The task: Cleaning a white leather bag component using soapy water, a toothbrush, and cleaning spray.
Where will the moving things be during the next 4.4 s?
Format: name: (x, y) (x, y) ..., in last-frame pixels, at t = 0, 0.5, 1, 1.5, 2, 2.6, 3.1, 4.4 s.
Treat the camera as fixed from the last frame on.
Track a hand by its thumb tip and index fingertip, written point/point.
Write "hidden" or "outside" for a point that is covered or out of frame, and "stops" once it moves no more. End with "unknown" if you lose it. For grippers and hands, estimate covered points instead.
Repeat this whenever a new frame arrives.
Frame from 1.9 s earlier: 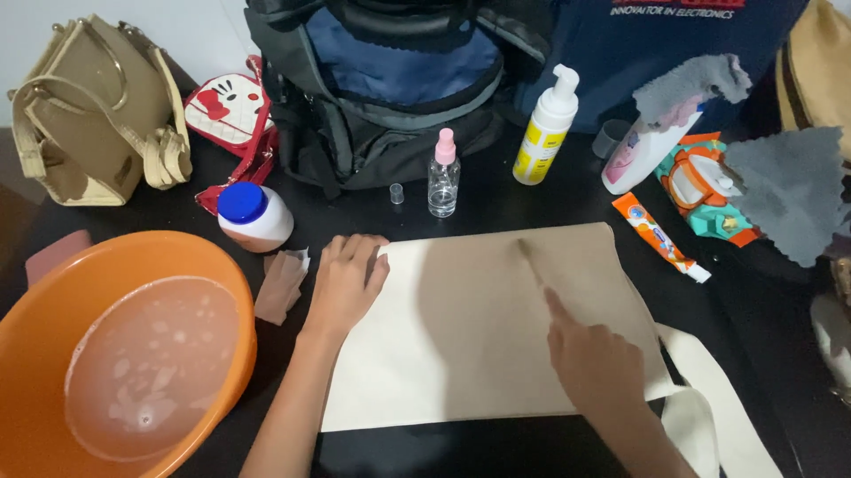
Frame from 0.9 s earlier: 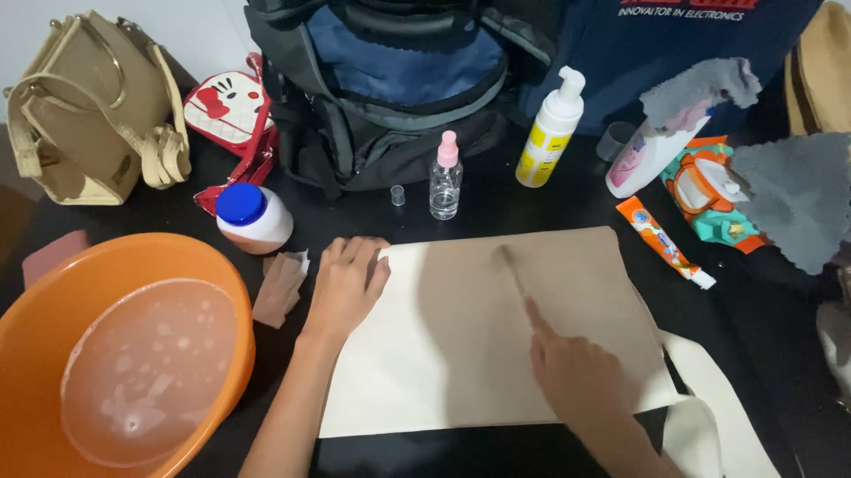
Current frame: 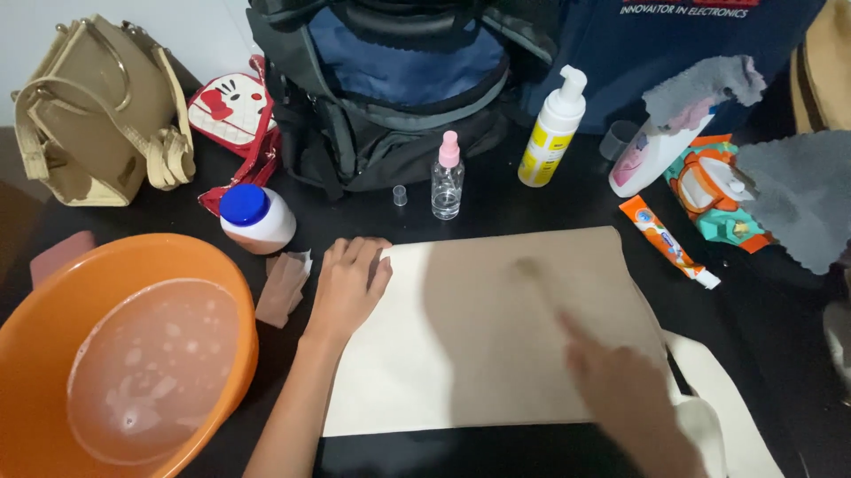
toothbrush: (553, 304) (496, 300) (494, 286) (514, 298) (541, 290) (523, 292) (536, 310) (547, 314)
right hand: (568, 357)/(555, 314) (502, 357)/(502, 310) (501, 348)/(499, 296) (524, 348)/(520, 303) (548, 346)/(543, 299) (539, 345)/(532, 297) (558, 351)/(535, 306) (579, 365)/(558, 320)

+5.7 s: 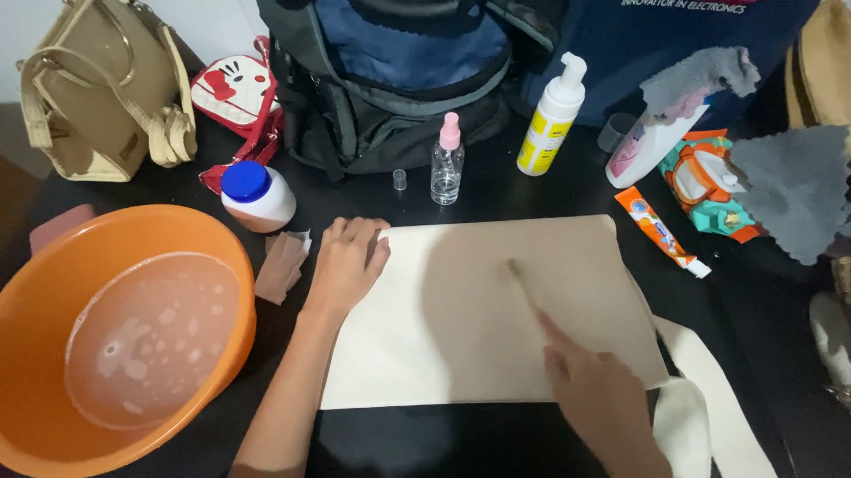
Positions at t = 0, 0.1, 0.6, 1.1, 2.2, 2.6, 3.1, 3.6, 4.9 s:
toothbrush: (533, 304) (506, 321) (560, 317) (555, 328) (559, 298) (552, 344) (535, 337) (559, 331) (585, 284)
right hand: (551, 353)/(539, 311) (537, 365)/(518, 322) (584, 372)/(573, 322) (582, 376)/(568, 333) (576, 344)/(567, 304) (578, 395)/(565, 348) (560, 387)/(546, 337) (583, 388)/(576, 339) (638, 301)/(613, 287)

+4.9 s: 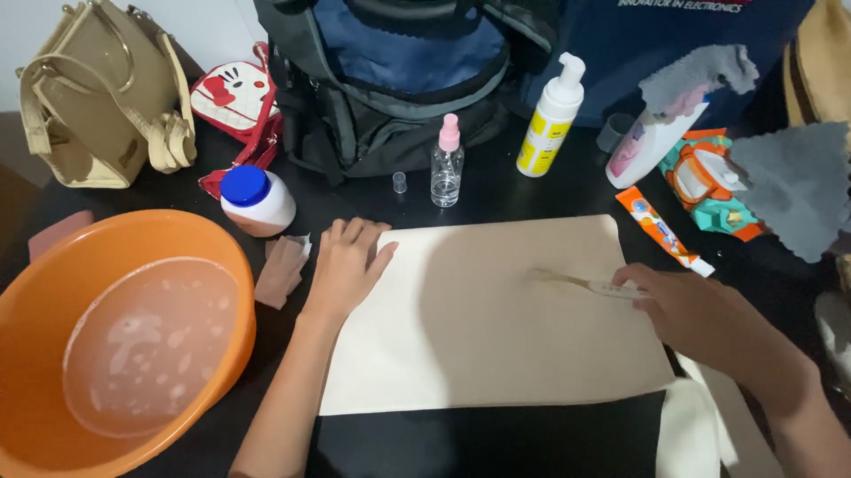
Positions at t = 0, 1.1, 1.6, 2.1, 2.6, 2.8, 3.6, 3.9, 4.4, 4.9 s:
toothbrush: (590, 284) (546, 291) (540, 273) (536, 284) (565, 323) (574, 331) (536, 281) (532, 285) (522, 254) (538, 354)
right hand: (646, 301)/(620, 288) (566, 290)/(592, 288) (564, 282)/(575, 281) (560, 293)/(576, 287) (587, 308)/(606, 306) (600, 309)/(622, 305) (559, 276)/(574, 267) (551, 270)/(566, 263) (546, 255)/(559, 252) (561, 338)/(580, 330)

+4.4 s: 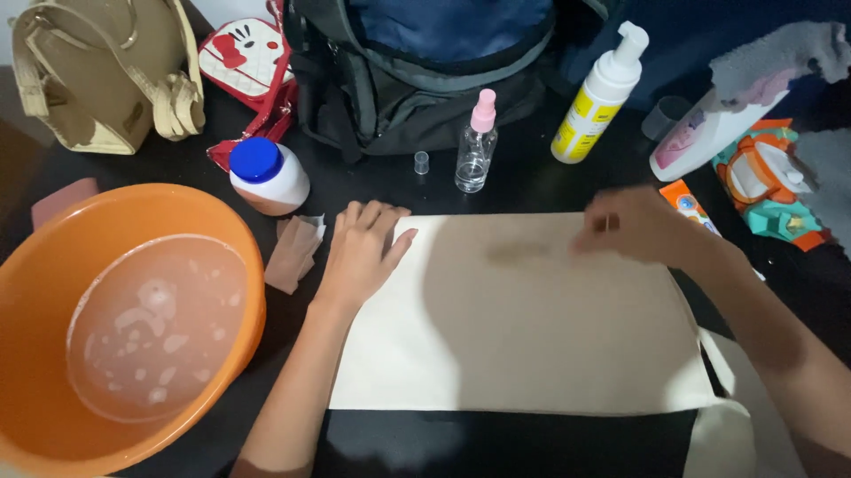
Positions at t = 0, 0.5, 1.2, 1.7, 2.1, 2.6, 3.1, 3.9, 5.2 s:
toothbrush: (551, 248) (560, 357) (556, 307) (585, 352) (600, 323) (627, 367) (630, 294) (638, 376) (606, 249)
right hand: (577, 251)/(592, 249) (587, 342)/(609, 336) (586, 321)/(608, 321) (612, 347)/(631, 351) (633, 328)/(653, 335) (653, 359)/(676, 358) (669, 306)/(685, 312) (676, 363)/(696, 361) (645, 257)/(656, 260)

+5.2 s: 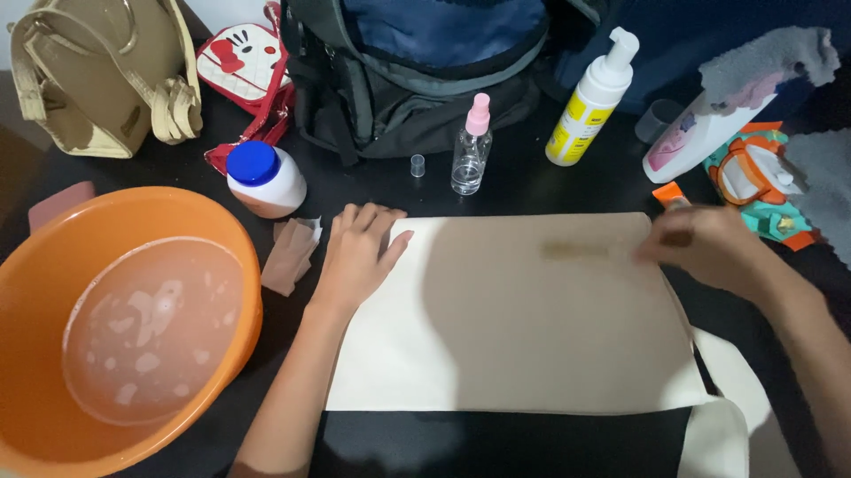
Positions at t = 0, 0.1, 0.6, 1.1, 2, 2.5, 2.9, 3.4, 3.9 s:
toothbrush: (604, 250) (603, 288) (581, 228) (558, 265) (556, 282) (603, 221) (633, 303) (625, 266) (622, 263)
right hand: (642, 257)/(653, 261) (642, 277)/(659, 284) (610, 243)/(616, 239) (585, 255)/(596, 250) (581, 283)/(607, 280) (634, 226)/(644, 233) (665, 296)/(679, 295) (659, 260)/(668, 267) (655, 268)/(667, 272)

